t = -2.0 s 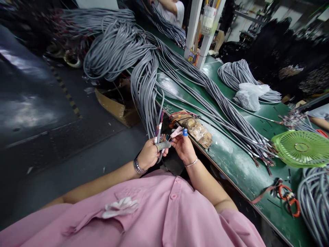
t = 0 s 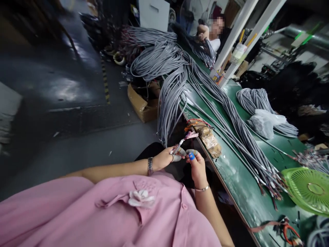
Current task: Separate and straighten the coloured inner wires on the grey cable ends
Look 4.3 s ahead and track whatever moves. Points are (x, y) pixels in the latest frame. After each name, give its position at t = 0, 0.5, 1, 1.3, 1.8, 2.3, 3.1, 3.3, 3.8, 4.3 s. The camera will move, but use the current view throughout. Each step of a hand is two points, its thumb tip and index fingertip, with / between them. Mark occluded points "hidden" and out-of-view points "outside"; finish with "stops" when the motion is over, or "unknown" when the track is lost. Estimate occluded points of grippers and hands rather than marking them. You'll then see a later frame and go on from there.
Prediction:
grey cable with coloured inner wires: (177, 148) (180, 173) (183, 175) (187, 173) (184, 174) (176, 153) (180, 154) (178, 149) (175, 162) (169, 158)
left hand: (183, 159)/(185, 155) (178, 179)/(185, 174) (174, 185)/(183, 176) (172, 184)/(183, 176) (174, 185)/(181, 186) (172, 170)/(179, 165) (173, 169)/(180, 163) (173, 167)/(179, 162) (170, 170)/(175, 164) (169, 147)/(171, 151)
right hand: (190, 154)/(189, 152) (179, 180)/(179, 175) (192, 176)/(191, 174) (195, 174)/(195, 170) (187, 177)/(186, 174) (168, 184)/(166, 174) (172, 171)/(173, 170) (196, 161)/(190, 160) (183, 157)/(181, 162) (185, 156)/(180, 153)

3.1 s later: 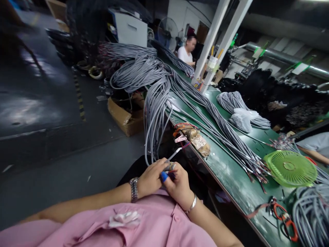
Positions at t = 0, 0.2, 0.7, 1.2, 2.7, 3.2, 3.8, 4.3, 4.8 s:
grey cable with coloured inner wires: (171, 158) (168, 152) (167, 165) (160, 163) (161, 153) (158, 148) (155, 144) (162, 148) (161, 147)
left hand: (165, 175)/(172, 167) (165, 171)/(171, 165) (162, 174)/(167, 168) (158, 153)/(161, 157) (167, 159)/(165, 161) (165, 153)/(163, 155) (163, 149)/(162, 150) (167, 155)/(165, 158) (166, 152)/(163, 156)
right hand: (164, 174)/(165, 174) (188, 161)/(182, 161) (173, 158)/(172, 164) (176, 157)/(170, 156) (167, 152)/(169, 154) (170, 152)/(171, 154) (167, 152)/(170, 154) (170, 149)/(168, 148) (170, 147)/(170, 150)

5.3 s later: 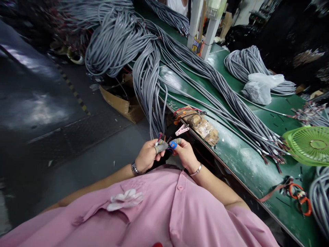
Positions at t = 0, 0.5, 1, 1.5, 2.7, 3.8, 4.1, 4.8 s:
grey cable with coloured inner wires: (158, 143) (159, 138) (165, 138) (161, 139) (161, 138) (160, 136) (161, 136) (158, 138)
left hand: (167, 145)/(164, 149) (166, 143)/(164, 145) (173, 142)/(171, 143) (169, 143)/(167, 146) (169, 141)/(167, 142) (170, 139)/(169, 141) (170, 139)/(169, 141) (168, 140)/(166, 142)
right hand: (172, 143)/(173, 145) (190, 128)/(180, 132) (188, 126)/(180, 128) (186, 129)/(181, 131) (186, 127)/(181, 126) (189, 126)/(180, 129) (188, 124)/(180, 128) (185, 128)/(180, 129)

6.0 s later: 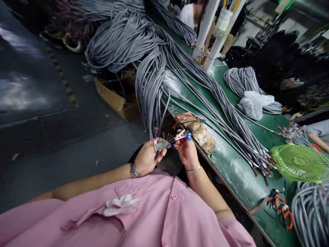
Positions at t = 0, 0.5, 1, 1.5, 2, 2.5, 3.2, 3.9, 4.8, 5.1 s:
grey cable with coloured inner wires: (156, 141) (159, 141) (158, 141) (154, 147) (157, 152) (158, 151) (158, 145) (162, 143) (161, 144) (157, 145)
left hand: (167, 143)/(164, 146) (169, 143)/(166, 146) (169, 144)/(165, 147) (163, 149)/(161, 151) (166, 155)/(163, 159) (167, 152)/(166, 158) (167, 147)/(166, 150) (172, 146)/(169, 150) (169, 147)/(167, 150) (167, 145)/(163, 150)
right hand: (189, 134)/(181, 134) (189, 133)/(180, 135) (190, 131)/(179, 133) (183, 141)/(175, 146) (171, 150)/(171, 149) (172, 149)/(173, 149) (189, 135)/(179, 139) (188, 131)/(178, 133) (193, 134)/(180, 138) (174, 156)/(173, 146)

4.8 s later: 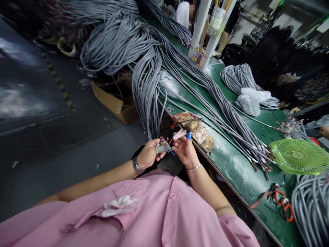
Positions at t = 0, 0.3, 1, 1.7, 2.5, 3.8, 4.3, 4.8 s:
right hand: (190, 133)/(178, 137) (172, 155)/(172, 145) (171, 147)/(171, 147) (169, 147)/(169, 145) (166, 150)/(168, 148) (185, 132)/(179, 136) (190, 133)/(178, 135) (186, 132)/(178, 134)

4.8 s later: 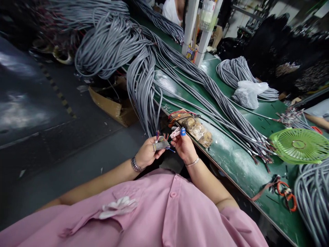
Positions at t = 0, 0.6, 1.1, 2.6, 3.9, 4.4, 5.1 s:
grey cable with coloured inner wires: (157, 141) (158, 142) (156, 140) (162, 153) (158, 149) (156, 147) (155, 147)
left hand: (166, 142)/(165, 145) (167, 145)/(164, 147) (165, 142)/(164, 145) (170, 157)/(166, 162) (169, 151)/(167, 157) (166, 148)/(165, 153) (165, 148)/(164, 153)
right hand: (182, 129)/(175, 132) (184, 128)/(175, 131) (184, 130)/(174, 131) (167, 149)/(169, 151) (169, 148)/(171, 150) (170, 146)/(171, 147) (169, 144)/(169, 145)

